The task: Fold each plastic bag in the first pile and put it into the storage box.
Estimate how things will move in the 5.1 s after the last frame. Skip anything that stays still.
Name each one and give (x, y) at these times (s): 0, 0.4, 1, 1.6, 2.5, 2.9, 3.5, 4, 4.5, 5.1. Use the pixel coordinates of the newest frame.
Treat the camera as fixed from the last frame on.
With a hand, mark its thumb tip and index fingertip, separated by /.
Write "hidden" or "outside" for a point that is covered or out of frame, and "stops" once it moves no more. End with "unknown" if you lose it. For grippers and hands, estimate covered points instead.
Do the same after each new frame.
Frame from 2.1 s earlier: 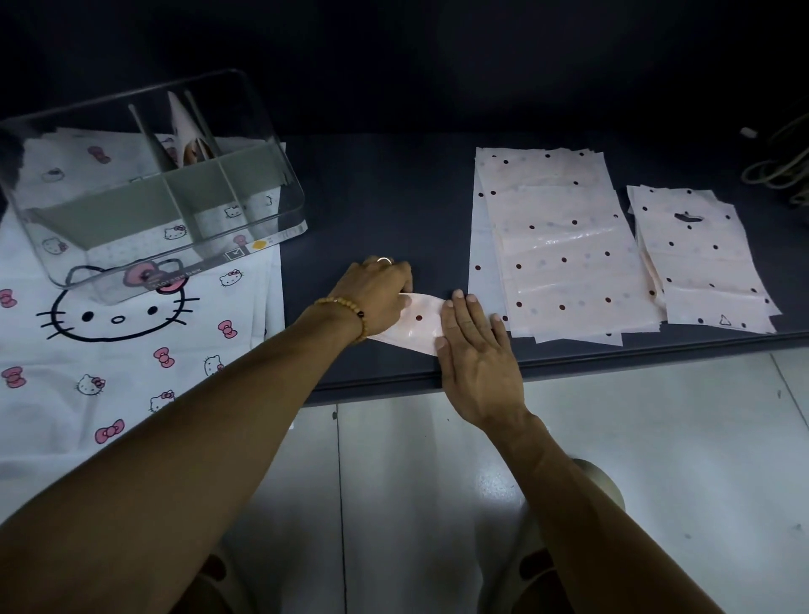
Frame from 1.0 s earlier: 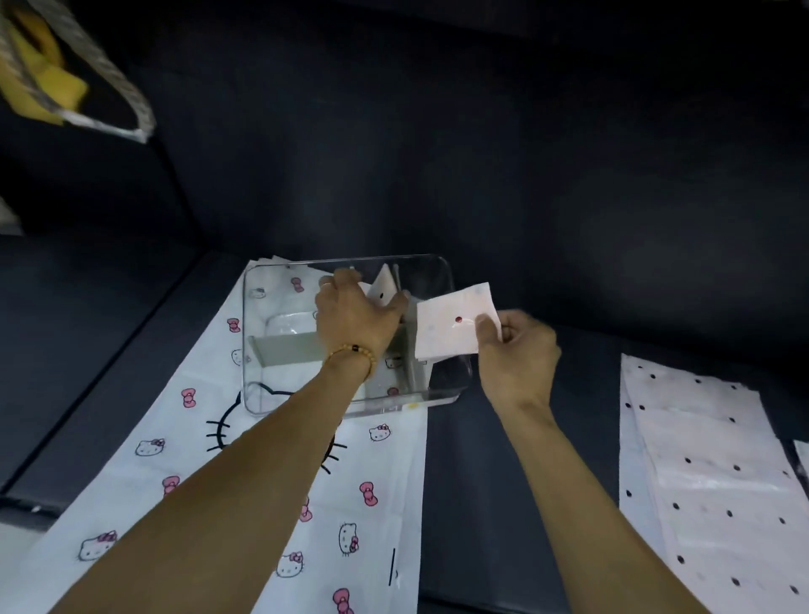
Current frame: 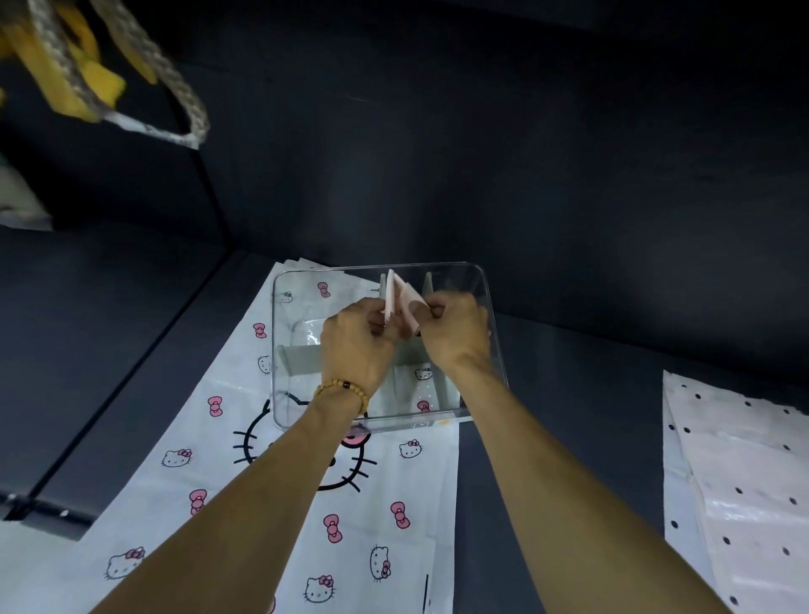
pink polka-dot plastic bag: (756, 500) (756, 500) (737, 509) (664, 508) (556, 537) (551, 517) (544, 509) (555, 510) (544, 509) (551, 497)
left hand: (398, 315)/(398, 316) (427, 365)/(434, 352) (743, 598)/(726, 548) outside/(728, 559) (549, 564)/(538, 563) (518, 517)/(507, 518) (561, 580)/(558, 532) (560, 586)/(567, 521) (559, 587)/(559, 521) (556, 571)/(569, 535)
right hand: (415, 301)/(410, 311) (512, 357)/(501, 353) outside (749, 602)/(729, 596) (662, 597)/(659, 595) (665, 599)/outside (662, 556)/(662, 558) (571, 583)/(575, 539) outside/(662, 579) outside/(636, 590)

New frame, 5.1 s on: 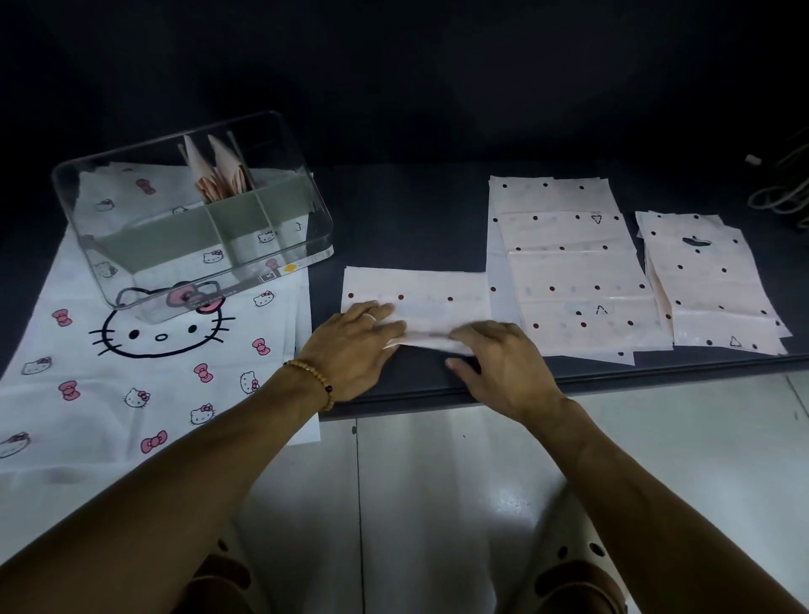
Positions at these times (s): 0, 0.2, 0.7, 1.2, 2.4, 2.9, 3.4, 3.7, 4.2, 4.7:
pink polka-dot plastic bag: (416, 309) (408, 326) (407, 330) (414, 331) (406, 357) (402, 340) (399, 345) (396, 353) (394, 354) (405, 358)
left hand: (393, 344)/(406, 320) (372, 331)/(372, 338) (351, 309)/(332, 312) (376, 335)/(382, 309) (353, 443)/(370, 390) (383, 362)/(379, 377) (382, 353)/(373, 352) (384, 378)/(383, 343) (381, 370)/(368, 347) (394, 353)/(412, 318)
right hand: (452, 356)/(457, 338) (459, 338)/(468, 346) (467, 304)/(477, 315) (463, 305)/(482, 312) (430, 402)/(424, 374) (429, 350)/(430, 358) (429, 338)/(425, 341) (425, 336)/(420, 340) (415, 381)/(430, 349) (415, 382)/(433, 349)

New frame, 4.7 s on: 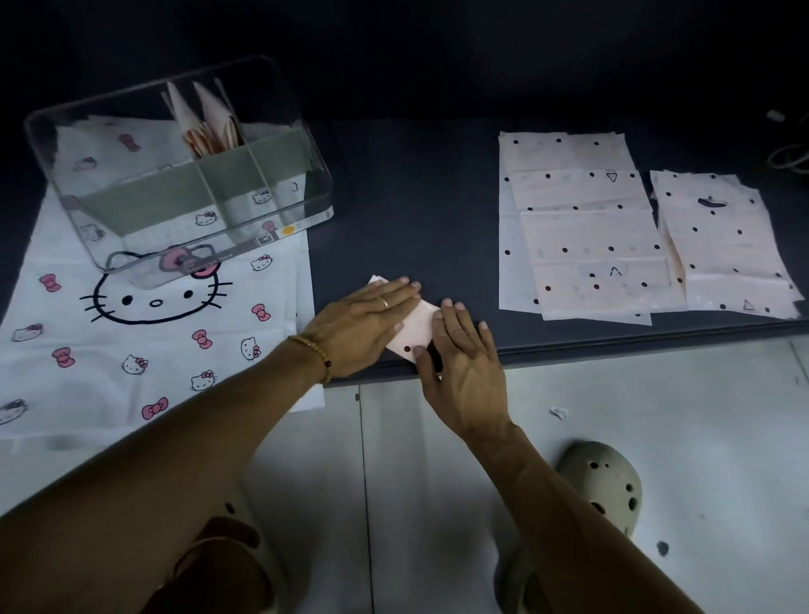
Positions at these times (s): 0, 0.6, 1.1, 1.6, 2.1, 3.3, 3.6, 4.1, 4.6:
folded pink polka-dot plastic bag: (190, 123) (190, 123) (190, 123) (181, 99) (188, 141) (198, 140) stops
pink polka-dot plastic bag: (219, 119) (219, 119) (219, 119) (204, 103) (209, 142) (218, 139) stops
pink polka-dot plastic bag: (410, 324) (401, 323) (315, 192) (300, 116) (238, 102) (239, 129) stops
pink polka-dot plastic bag: (592, 238) (592, 238) (592, 238) (592, 238) (592, 238) (592, 238) (579, 248) (560, 240) (438, 272)
left hand: (398, 319)/(417, 283) (396, 290)/(395, 286) (274, 175)/(277, 194) (224, 103)/(171, 100) (191, 145)/(192, 145) (494, 256)/(498, 241) (566, 286)/(563, 247) (523, 274)/(529, 270) (388, 298)/(389, 300)
right hand: (420, 347)/(439, 315) (421, 342)/(436, 303) (340, 189)/(330, 199) (320, 112)/(319, 132) (248, 89)/(256, 101) (631, 258)/(641, 252) (613, 288)/(624, 277) (587, 275)/(579, 260) (474, 360)/(464, 305)

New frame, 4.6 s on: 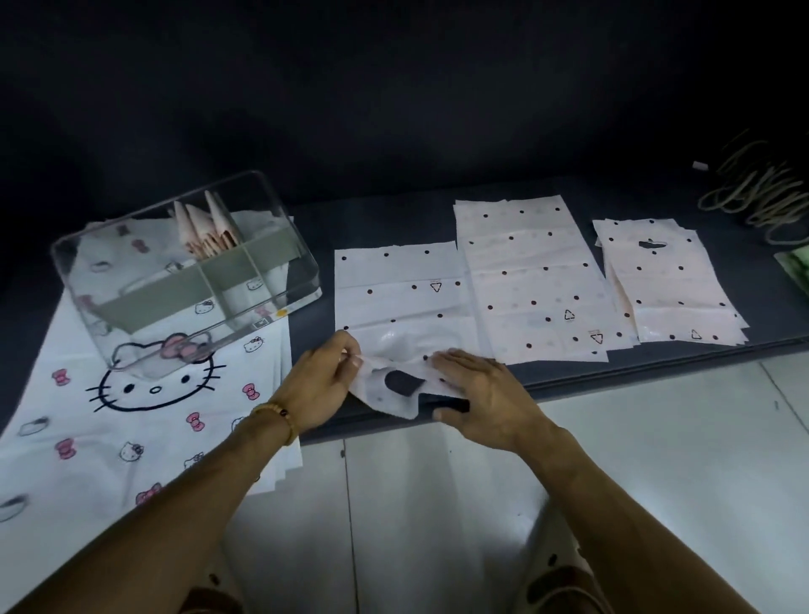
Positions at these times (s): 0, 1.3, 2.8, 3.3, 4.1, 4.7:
pink polka-dot plastic bag: (404, 327) (394, 346) (386, 351) (387, 348) (382, 364) (389, 361)
left hand: (355, 355)/(355, 357) (334, 336)/(320, 340) (377, 406)/(361, 351) (376, 403)/(366, 352) (326, 356)/(307, 373) (323, 372)/(340, 349)
right hand: (440, 407)/(428, 355) (454, 349)/(468, 369) (423, 384)/(415, 345) (453, 397)/(442, 384) (437, 338)/(452, 360) (438, 336)/(452, 351)

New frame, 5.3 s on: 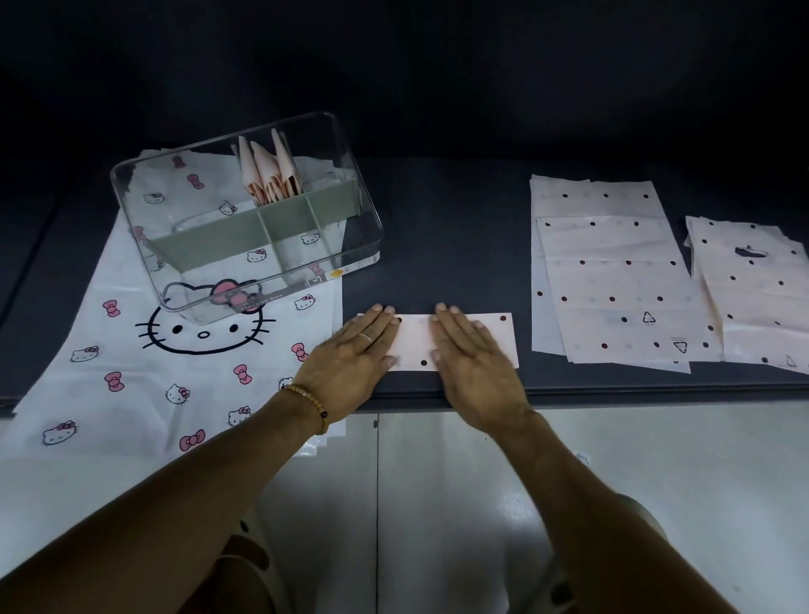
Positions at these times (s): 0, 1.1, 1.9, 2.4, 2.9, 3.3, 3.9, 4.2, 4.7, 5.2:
folded pink polka-dot plastic bag: (250, 171) (250, 171) (250, 171) (250, 171) (250, 171) (250, 171) (250, 171) (250, 171) (241, 155) (243, 174)
pink polka-dot plastic bag: (268, 171) (268, 171) (268, 171) (268, 171) (268, 171) (268, 171) (268, 171) (268, 171) (253, 158) (248, 170)
pink polka-dot plastic bag: (287, 163) (287, 163) (287, 163) (287, 163) (287, 163) (287, 163) (287, 163) (287, 163) (270, 157) (254, 166)
pink polka-dot plastic bag: (434, 342) (440, 350) (436, 345) (458, 340) (453, 339) (457, 344) (435, 300) (371, 235) (349, 155) (278, 164)
left hand: (388, 356)/(391, 316) (436, 388)/(429, 388) (425, 348)/(402, 331) (449, 352)/(445, 323) (471, 355)/(494, 322) (437, 324)/(457, 291) (414, 286)/(415, 289) (346, 223)/(347, 222) (275, 171)/(247, 170) (258, 180)/(252, 179)
right hand: (438, 350)/(435, 311) (452, 383)/(450, 383) (461, 354)/(467, 347) (481, 365)/(492, 343) (475, 373)/(491, 339) (474, 374)/(491, 345) (455, 301)/(463, 284) (385, 243)/(389, 250) (363, 162)/(366, 180) (286, 173)/(290, 181)

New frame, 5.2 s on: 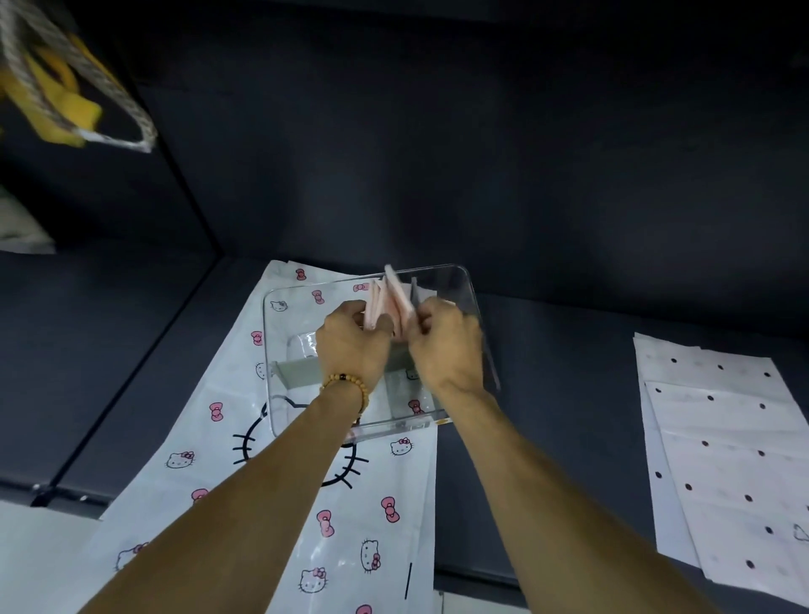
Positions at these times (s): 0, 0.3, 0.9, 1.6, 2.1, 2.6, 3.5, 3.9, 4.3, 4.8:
pink polka-dot plastic bag: (382, 301) (395, 306) (405, 308) stops
pink polka-dot plastic bag: (742, 479) (742, 479) (742, 479) (742, 473) (618, 484) (550, 506) stops
left hand: (383, 314)/(378, 314) (379, 314)/(378, 310) (599, 475)/(600, 451) (730, 534)/(726, 529) (566, 519)/(559, 523) (522, 529)/(516, 509) (525, 540)/(529, 491) (520, 559)/(533, 498) (518, 565)/(529, 497) (530, 586)/(535, 498)
right hand: (411, 313)/(412, 319) (408, 316)/(410, 308) (760, 479)/(750, 462) outside/(797, 551) (622, 611)/(621, 513) (612, 548)/(604, 546) (626, 553)/(657, 585) (639, 563)/(653, 532) (554, 575)/(559, 512) outside/(606, 575)

